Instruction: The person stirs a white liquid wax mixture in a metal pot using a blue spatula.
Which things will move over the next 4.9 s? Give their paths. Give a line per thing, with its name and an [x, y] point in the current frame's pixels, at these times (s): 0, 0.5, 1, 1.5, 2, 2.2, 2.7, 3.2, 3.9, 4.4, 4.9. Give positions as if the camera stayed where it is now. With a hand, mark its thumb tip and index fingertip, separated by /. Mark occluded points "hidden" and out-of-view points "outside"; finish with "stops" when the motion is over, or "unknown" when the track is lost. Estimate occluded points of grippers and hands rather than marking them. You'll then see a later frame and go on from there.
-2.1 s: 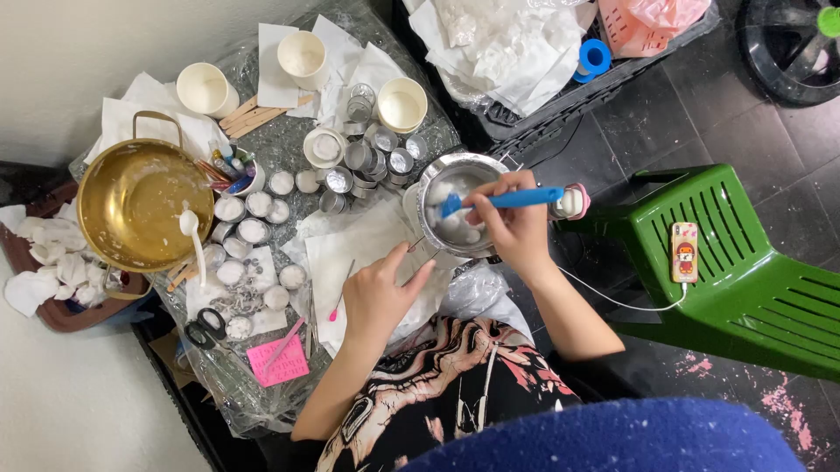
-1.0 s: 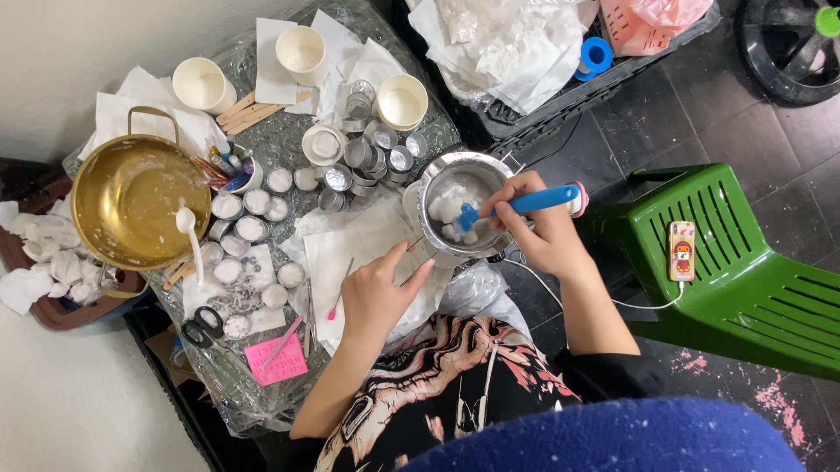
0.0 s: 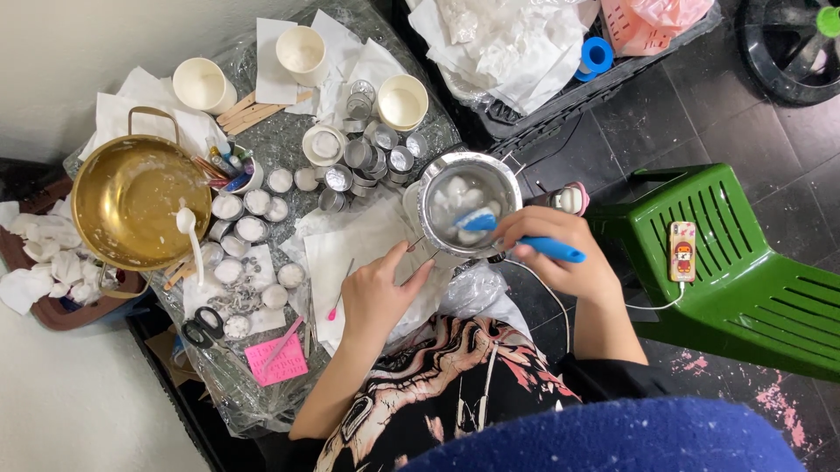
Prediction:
blue spatula: [521, 239] [506, 229] [513, 260] [502, 242] [511, 264] [515, 269] [539, 271] [542, 236] [532, 225] [527, 222] [552, 206]
right hand: [511, 248]/[508, 244] [499, 236]/[493, 234] [498, 261]/[501, 263] [489, 246]/[489, 245] [495, 263]/[500, 263] [498, 267]/[504, 268] [534, 267]/[525, 272] [529, 226]/[531, 233] [543, 208]/[529, 215] [530, 214]/[532, 212] [534, 201]/[558, 195]

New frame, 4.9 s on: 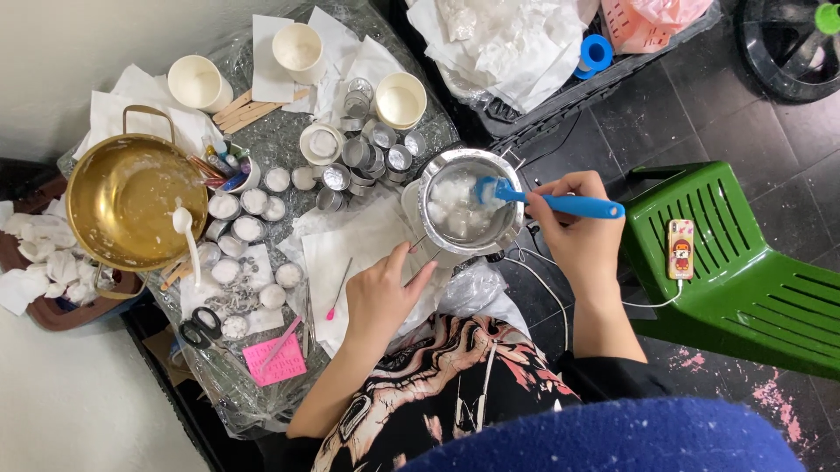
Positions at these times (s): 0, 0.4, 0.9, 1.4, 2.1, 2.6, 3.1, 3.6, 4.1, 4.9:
blue spatula: [549, 202] [528, 168] [507, 174] [501, 175] [461, 185] [466, 204] [499, 204] [499, 209] [516, 204] [518, 197]
left hand: [433, 264]/[407, 246] [435, 270]/[407, 244] [423, 264]/[398, 247] [428, 272]/[396, 246] [401, 248]/[379, 228] [400, 246]/[384, 223] [399, 245]/[384, 227] [398, 247]/[383, 224] [399, 252]/[380, 233] [404, 257]/[389, 231]
right hand: [531, 197]/[555, 191] [507, 163]/[525, 157] [481, 183]/[498, 159] [485, 175]/[500, 163] [452, 192]/[454, 180] [461, 215]/[459, 204] [491, 216]/[492, 208] [506, 218]/[495, 215] [516, 216]/[511, 215] [505, 207]/[514, 193]

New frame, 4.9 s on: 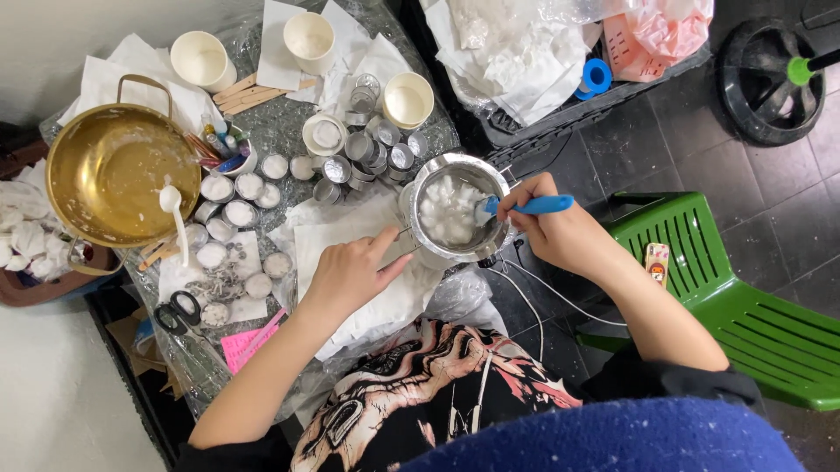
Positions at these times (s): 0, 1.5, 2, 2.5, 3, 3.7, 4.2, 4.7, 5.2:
blue spatula: [526, 206] [505, 210] [526, 215] [528, 230] [535, 221] [531, 219] [524, 222] [518, 218] [544, 240]
left hand: [406, 257]/[393, 229] [414, 261]/[395, 235] [417, 263]/[400, 229] [421, 262]/[408, 234] [419, 261]/[405, 233] [421, 262]/[407, 235] [421, 261]/[406, 235] [423, 266]/[406, 241] [423, 268]/[408, 240]
right hand: [512, 215]/[523, 201] [498, 213]/[497, 207] [524, 221]/[520, 211] [525, 221]/[514, 224] [525, 222]/[530, 219] [531, 207]/[523, 214] [516, 215]/[515, 217] [517, 218]/[511, 218] [556, 248]/[539, 245]

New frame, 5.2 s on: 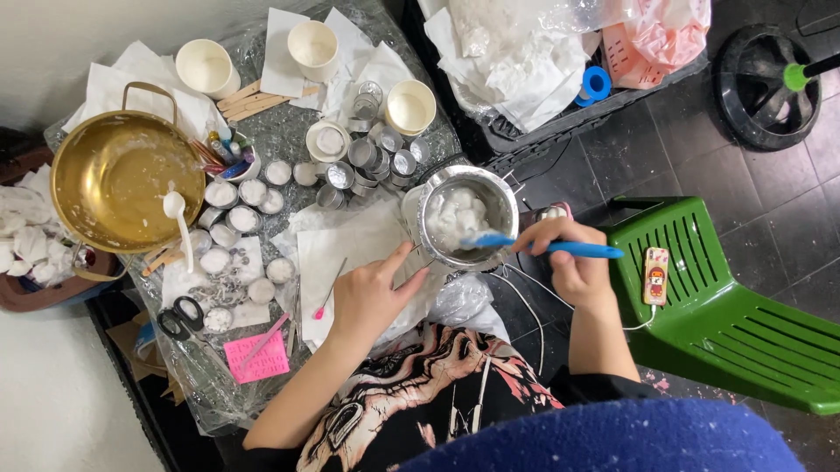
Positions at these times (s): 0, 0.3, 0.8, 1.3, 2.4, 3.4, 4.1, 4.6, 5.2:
blue spatula: [545, 245] [528, 236] [525, 227] [491, 223] [511, 211] [531, 227] [514, 218] [529, 212] [519, 211]
right hand: [556, 253]/[539, 249] [528, 232]/[522, 239] [518, 214]/[515, 220] [471, 209]/[478, 218] [496, 193]/[497, 204] [522, 209]/[512, 220] [504, 198]/[498, 213] [526, 191]/[515, 205] [512, 190]/[505, 208]

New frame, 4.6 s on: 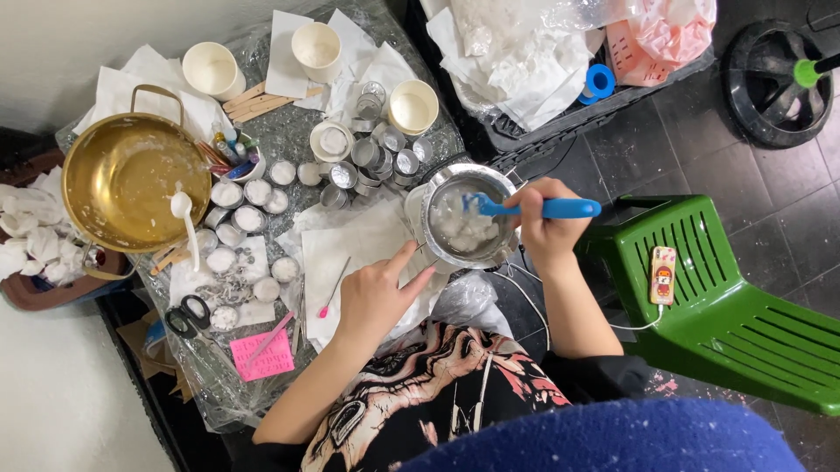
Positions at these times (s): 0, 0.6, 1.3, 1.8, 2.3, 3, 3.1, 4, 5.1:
blue spatula: [533, 208] [523, 207] [518, 208] [520, 208] [522, 201] [507, 227] [507, 223] [481, 214] [487, 215]
right hand: [530, 187]/[519, 202] [516, 186]/[509, 204] [506, 188]/[505, 206] [515, 188]/[506, 206] [512, 178]/[508, 198] [495, 206]/[494, 225] [494, 202]/[495, 219] [466, 195]/[473, 210] [477, 194]/[473, 213]

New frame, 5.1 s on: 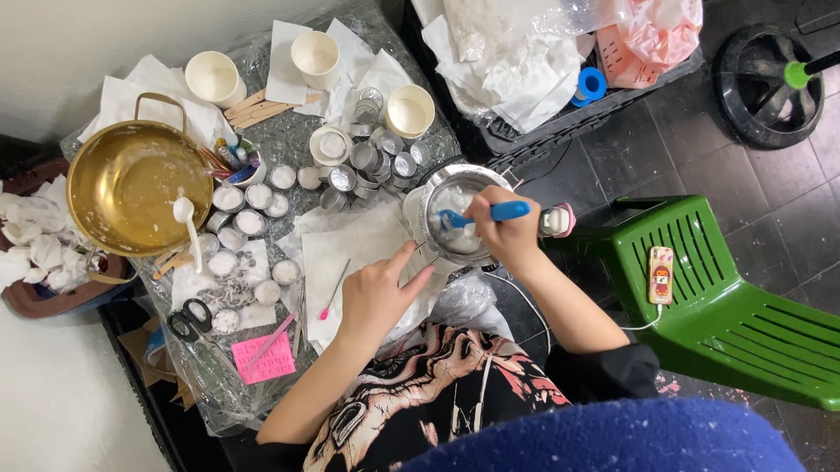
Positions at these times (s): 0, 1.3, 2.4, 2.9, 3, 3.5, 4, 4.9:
blue spatula: [486, 215] [538, 205] [521, 207] [513, 215] [490, 218] [512, 196] [499, 205] [519, 220]
right hand: [476, 194]/[472, 213] [530, 183]/[521, 202] [510, 185]/[508, 205] [505, 197]/[496, 212] [478, 199]/[479, 215] [504, 174]/[496, 191] [487, 187]/[483, 201] [514, 201]/[504, 217]

